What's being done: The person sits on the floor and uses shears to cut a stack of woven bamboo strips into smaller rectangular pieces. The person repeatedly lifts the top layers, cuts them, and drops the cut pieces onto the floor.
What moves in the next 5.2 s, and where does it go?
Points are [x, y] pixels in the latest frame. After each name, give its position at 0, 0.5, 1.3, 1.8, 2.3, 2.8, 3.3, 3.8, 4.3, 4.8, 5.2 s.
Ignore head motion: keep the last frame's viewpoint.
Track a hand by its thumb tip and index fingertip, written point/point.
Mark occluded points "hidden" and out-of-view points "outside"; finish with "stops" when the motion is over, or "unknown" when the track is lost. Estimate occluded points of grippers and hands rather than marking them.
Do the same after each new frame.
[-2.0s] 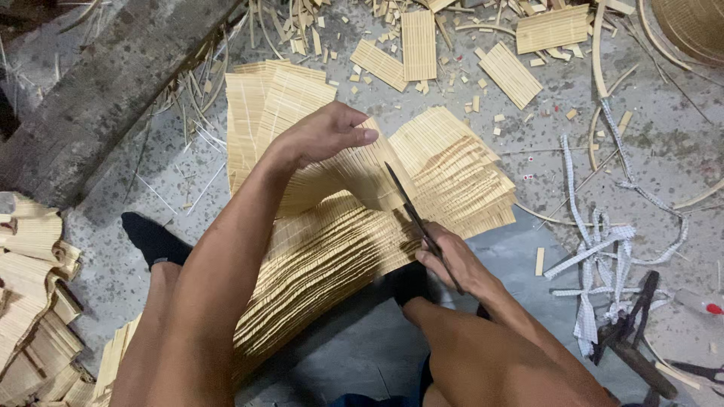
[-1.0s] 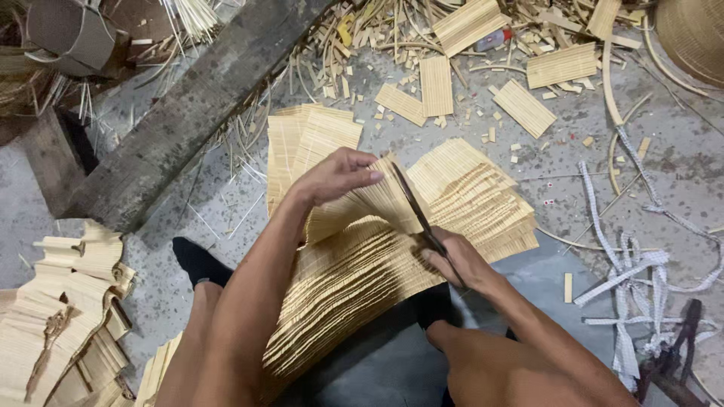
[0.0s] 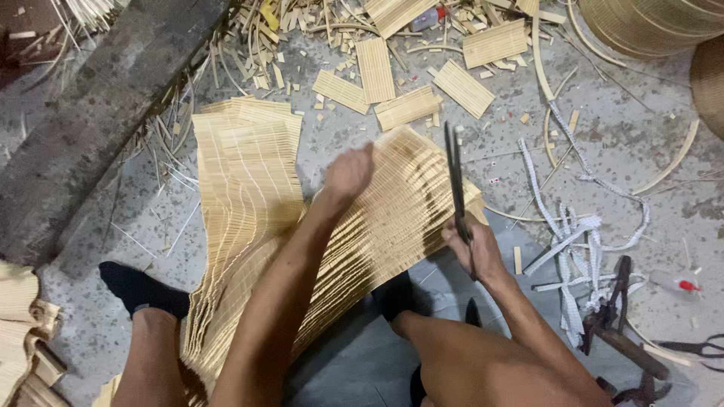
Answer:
large black shears: [458, 198] [419, 258] [393, 241] [399, 235] [398, 235] [409, 188] [476, 205] [428, 172] [425, 130] [439, 135] [456, 146]
woven bamboo sheet: [379, 181] [319, 179] [303, 211] [308, 211] [305, 219] [296, 178] [280, 176] stops
woven bamboo sheet: hidden hidden hidden hidden hidden hidden [369, 215] [378, 197] [387, 189] [392, 188] [350, 164]
left hand: [375, 158]/[365, 160] [317, 152]/[325, 152] [325, 175]/[332, 175] [329, 177]/[335, 178] [326, 180]/[336, 179] [304, 136]/[297, 141] [393, 200]/[380, 166] [399, 172]/[390, 153] [417, 152]/[400, 139] [420, 168]/[403, 134] [361, 115]/[362, 122]
right hand: [444, 232]/[450, 230] [420, 281]/[420, 267] [389, 261]/[388, 257] [400, 258]/[415, 265] [403, 263]/[414, 264] [411, 217]/[415, 221] [455, 246]/[444, 225] [419, 199]/[440, 206] [420, 165]/[445, 162] [424, 166]/[451, 163] [430, 168]/[451, 169]

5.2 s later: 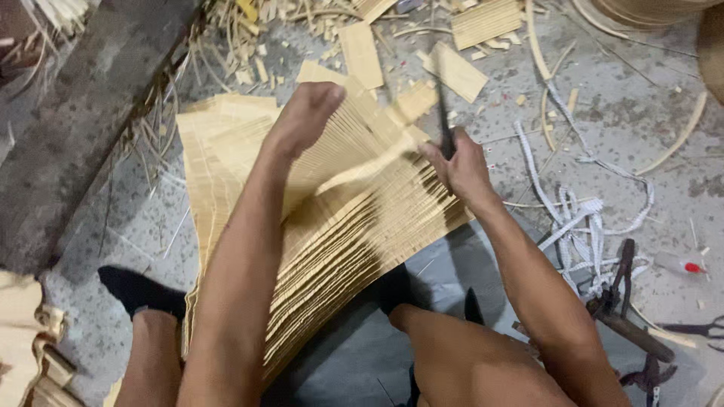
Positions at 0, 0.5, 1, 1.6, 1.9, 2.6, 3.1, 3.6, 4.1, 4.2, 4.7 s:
large black shears: [445, 124] [422, 108] [441, 195] [399, 214] [396, 209] [389, 201] [416, 153] [438, 81] [425, 142] [421, 143] [408, 137]
woven bamboo sheet: [334, 147] [328, 184] [288, 182] [304, 184] [302, 191] [312, 206] [253, 182] [230, 169] stops
woven bamboo sheet: hidden hidden hidden hidden hidden hidden [333, 184] [333, 184] [368, 167] [377, 160] [339, 150]
rectangular bamboo offcut: [361, 54] [361, 54] [361, 54] [361, 54] [361, 54] [361, 54] [361, 54] [389, 35] [384, 53] stops
rectangular bamboo offcut: [320, 75] [320, 75] [320, 75] [320, 75] [320, 75] [320, 75] [320, 75] [344, 52] [337, 54] stops
rectangular bamboo offcut: [339, 142] [339, 142] [339, 142] [339, 142] [339, 142] [339, 142] [339, 142] [360, 92] stops
left hand: [341, 94]/[344, 102] [357, 162]/[364, 149] [311, 141]/[317, 129] [332, 148]/[315, 132] [335, 154]/[327, 143] [353, 173]/[354, 167] [266, 101]/[231, 70] [372, 194]/[359, 172] [372, 161]/[370, 149] [374, 152]/[374, 142] [349, 119]/[346, 119]
right hand: [417, 149]/[439, 149] [385, 164]/[401, 158] [431, 218]/[445, 212] [395, 236]/[396, 223] [397, 235]/[414, 242] [393, 221]/[401, 226] [417, 178]/[438, 181] [431, 116]/[454, 124] [412, 172]/[437, 176] [407, 171]/[434, 174] [401, 169]/[427, 172]

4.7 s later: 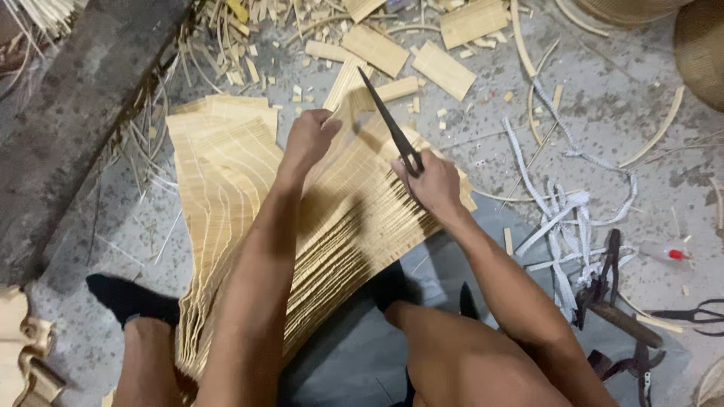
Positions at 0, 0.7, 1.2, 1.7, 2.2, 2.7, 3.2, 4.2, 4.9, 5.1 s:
large black shears: [398, 136] [394, 217] [389, 218] [387, 215] [424, 178] [423, 185] [426, 215] [405, 221] [397, 234] [394, 234]
woven bamboo sheet: [334, 153] [292, 203] [289, 201] [297, 202] [270, 176] [212, 171] stops
woven bamboo sheet: hidden hidden hidden hidden [354, 185] [354, 185] [312, 170] [298, 203] [299, 202] [291, 201]
left hand: [338, 119]/[335, 119] [321, 152]/[331, 150] [323, 155]/[330, 153] [328, 162]/[335, 161] [290, 109]/[272, 85] [372, 179]/[357, 144] [323, 132]/[328, 135] [327, 167]/[334, 162] [333, 166]/[332, 156] [329, 170]/[333, 165]
right hand: [393, 168]/[419, 170] [392, 243]/[395, 243] [386, 241]/[400, 245] [391, 234]/[398, 234] [412, 200]/[421, 206] [417, 208]/[433, 216] [424, 240]/[437, 238] [404, 246]/[396, 254] [397, 260]/[394, 262] [396, 258]/[405, 268]

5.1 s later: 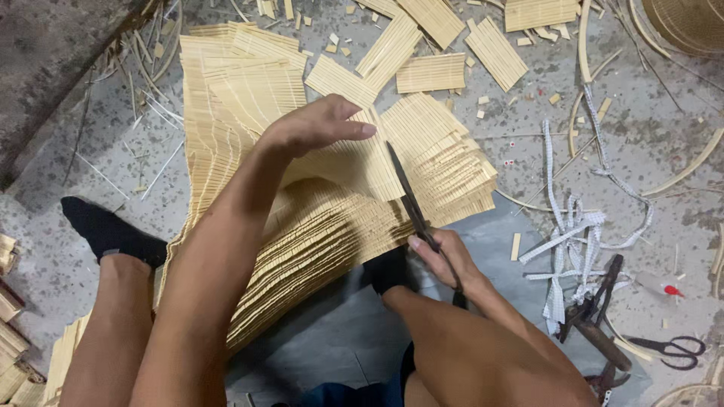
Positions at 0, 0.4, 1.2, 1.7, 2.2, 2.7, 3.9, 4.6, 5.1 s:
large black shears: [415, 215] [417, 221] [406, 193] [451, 169] [443, 83] [422, 71] [419, 208] [417, 208] [413, 216]
woven bamboo sheet: [342, 164] [337, 172] [351, 188] [304, 128] [202, 102] stops
woven bamboo sheet: hidden hidden hidden hidden [372, 151] [372, 151] [325, 166] [316, 172] [316, 170]
rectangular bamboo offcut: [430, 72] [430, 72] [430, 72] [430, 72] [448, 56] [457, 60] stops
rectangular bamboo offcut: [339, 81] [339, 81] [339, 81] [339, 81] [370, 69] [399, 14] stops
rectangular bamboo offcut: hidden hidden hidden [381, 128] [417, 23] outside stops
left hand: [372, 136]/[371, 132] [364, 145]/[370, 144] [376, 157]/[380, 160] [315, 63]/[310, 58] [337, 171]/[321, 171] [381, 156]/[368, 144] [347, 122]/[357, 117] [350, 135]/[362, 129] [353, 136]/[357, 138]
right hand: [413, 240]/[418, 251] [417, 241]/[426, 249] [400, 217]/[407, 215] [435, 199]/[443, 203] [453, 117]/[469, 122] [419, 102]/[443, 107] [421, 245]/[423, 237] [413, 243]/[405, 234] [407, 241]/[417, 241]

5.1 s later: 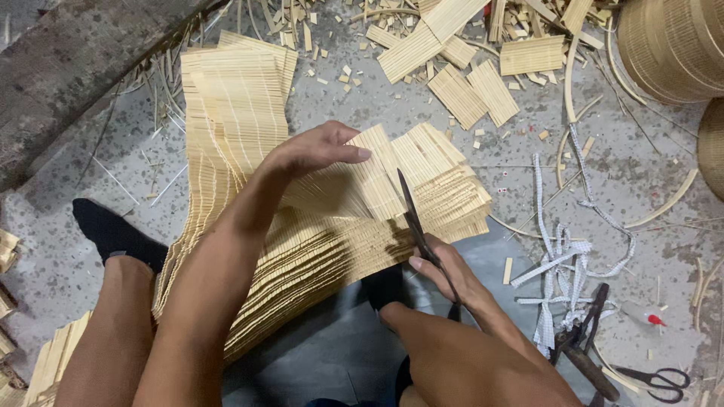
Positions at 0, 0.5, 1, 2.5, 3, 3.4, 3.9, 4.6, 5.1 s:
large black shears: [419, 235] [423, 231] [418, 195] [455, 158] [423, 247] [408, 224] [408, 226] [424, 186] [467, 188]
woven bamboo sheet: [334, 187] [339, 193] [357, 197] [254, 115] [254, 115] [254, 115] [254, 115] [254, 115] hidden
woven bamboo sheet: hidden hidden hidden [386, 121] [358, 152] [341, 177] [348, 182] [349, 165] [279, 110]
narrow bamboo offcut: hidden hidden hidden hidden hidden hidden hidden [403, 129] [480, 76]
left hand: [368, 157]/[370, 160] [369, 161]/[375, 161] [382, 164]/[385, 155] [369, 110]/[370, 104] [347, 131]/[354, 126] [360, 152]/[362, 150] [366, 156]/[366, 156] [356, 131]/[345, 113] [401, 179]/[391, 145]
right hand: [412, 259]/[421, 260] [415, 253]/[422, 254] [417, 217]/[420, 219] [438, 180]/[455, 194] [422, 273]/[423, 263] [404, 256]/[402, 251] [406, 248]/[418, 260] [415, 203]/[416, 211] [450, 216]/[444, 203]

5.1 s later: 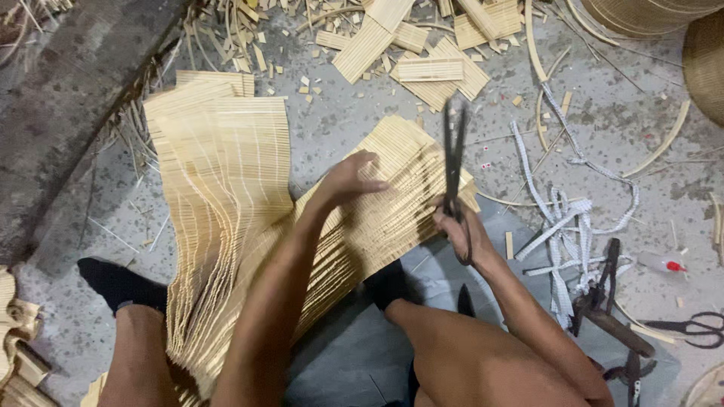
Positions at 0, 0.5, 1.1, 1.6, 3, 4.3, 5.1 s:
large black shears: [452, 187] [425, 222] [402, 228] [397, 232] [397, 231] [486, 186] [431, 241]
woven bamboo sheet: [379, 164] [356, 134] [319, 188] [307, 203] [318, 217] [237, 154] [237, 154]
woven bamboo sheet: hidden hidden hidden hidden hidden [372, 193] [314, 154]
left hand: [387, 189]/[374, 156] [356, 141]/[351, 121] [319, 166]/[328, 153] [331, 175]/[338, 161] [344, 183]/[350, 178] [388, 194]/[366, 153] [319, 126]/[318, 120]
right hand: [439, 217]/[433, 205] [424, 253]/[419, 257] [407, 264]/[404, 254] [399, 262]/[403, 254] [399, 254]/[408, 258] [462, 221]/[462, 191] [437, 268]/[445, 257]

